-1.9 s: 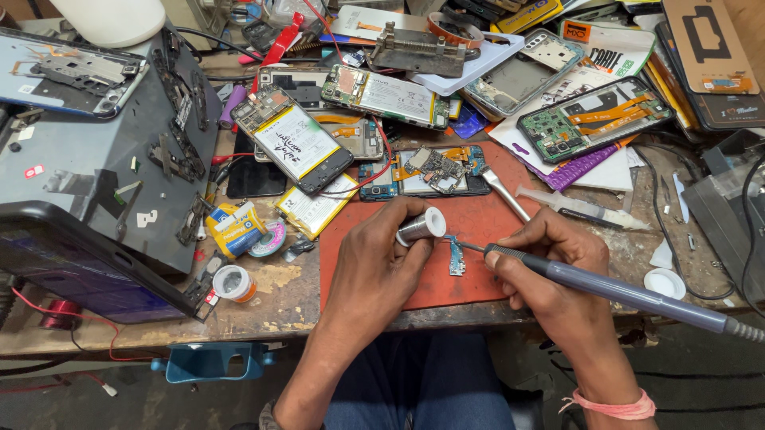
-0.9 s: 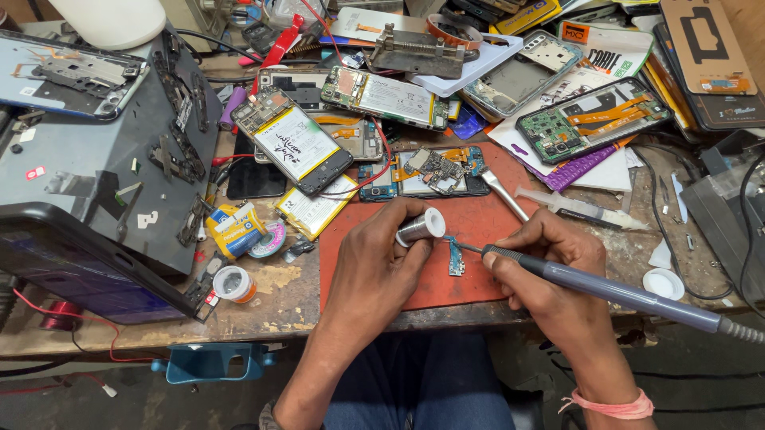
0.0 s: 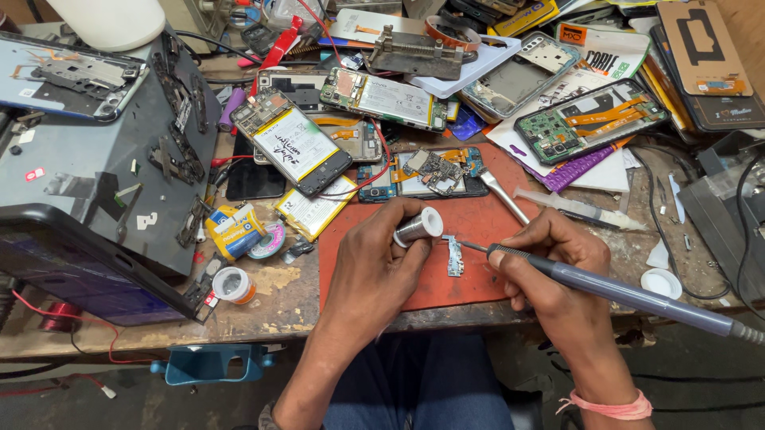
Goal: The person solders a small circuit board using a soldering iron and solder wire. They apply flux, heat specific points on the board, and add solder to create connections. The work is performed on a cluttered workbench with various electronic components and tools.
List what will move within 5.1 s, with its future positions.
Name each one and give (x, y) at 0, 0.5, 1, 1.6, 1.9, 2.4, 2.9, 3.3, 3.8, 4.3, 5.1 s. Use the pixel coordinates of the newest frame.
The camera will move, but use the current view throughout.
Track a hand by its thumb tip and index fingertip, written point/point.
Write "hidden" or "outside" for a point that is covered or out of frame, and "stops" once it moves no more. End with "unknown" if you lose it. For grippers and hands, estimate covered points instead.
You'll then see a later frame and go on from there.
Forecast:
grey-blue soldering iron: (606, 287) (604, 288) (600, 289) (601, 289) (608, 285) (605, 285) (573, 289) (574, 288) (609, 288) (599, 292) (605, 289)
white spool of solder wire: (418, 227) (419, 228) (422, 229) (426, 232) (421, 226) (423, 229) (427, 234) (435, 244) (417, 241) (414, 233) (418, 241)
left hand: (425, 238)/(422, 216) (425, 240)/(422, 217) (430, 241)/(426, 222) (439, 245)/(439, 230) (434, 242)/(430, 226) (439, 242)/(431, 225) (452, 250)/(439, 229) (448, 259)/(445, 233) (433, 248)/(429, 231) (423, 238)/(427, 224) (418, 252)/(423, 229)
right hand: (499, 252)/(508, 253) (495, 256)/(505, 257) (492, 260)/(505, 261) (492, 259)/(505, 262) (501, 254)/(511, 253) (501, 247)/(510, 245) (479, 251)/(490, 216) (481, 252)/(496, 213) (530, 245)/(517, 221) (510, 243)/(517, 234) (497, 249)/(515, 245)

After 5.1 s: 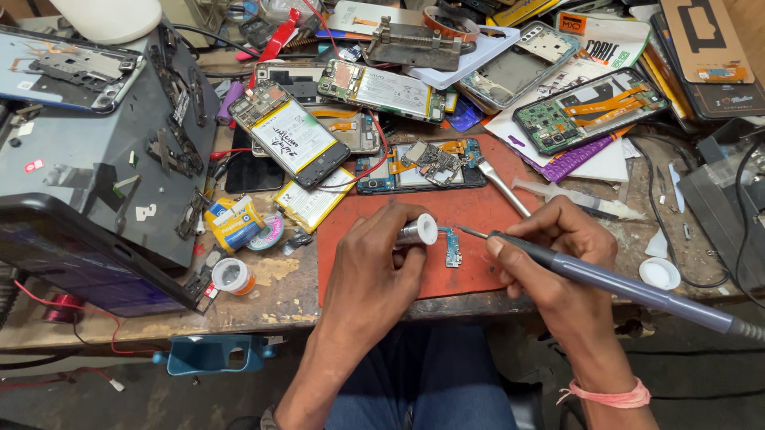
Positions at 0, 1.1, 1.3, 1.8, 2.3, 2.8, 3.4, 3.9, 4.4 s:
left hand: (415, 243)/(421, 220) (417, 244)/(421, 214) (416, 246)/(425, 205) stops
right hand: (495, 240)/(513, 235) (494, 247)/(506, 242) (493, 248)/(503, 243) stops

